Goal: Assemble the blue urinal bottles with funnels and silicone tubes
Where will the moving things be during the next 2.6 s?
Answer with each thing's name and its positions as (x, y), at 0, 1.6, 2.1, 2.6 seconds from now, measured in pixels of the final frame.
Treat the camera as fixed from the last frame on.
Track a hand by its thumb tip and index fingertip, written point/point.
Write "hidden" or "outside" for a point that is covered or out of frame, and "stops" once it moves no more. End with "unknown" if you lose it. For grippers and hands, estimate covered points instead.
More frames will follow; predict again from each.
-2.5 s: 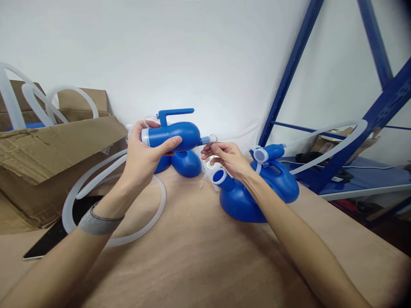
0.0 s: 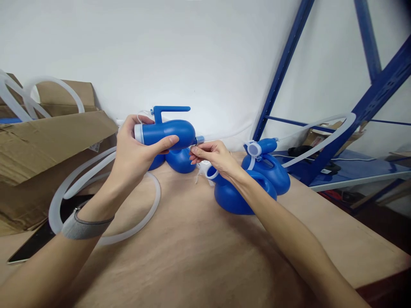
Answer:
blue funnel with handle: (168, 135) (170, 136) (156, 164) (162, 169)
translucent silicone tube: (228, 135) (228, 139) (207, 153) (207, 162)
left hand: (180, 137)/(155, 127) (176, 141)/(156, 128) (159, 164)/(151, 147) (160, 164)/(165, 159)
right hand: (189, 148)/(190, 156) (197, 136)/(193, 155) (225, 182)/(215, 167) (221, 187)/(216, 183)

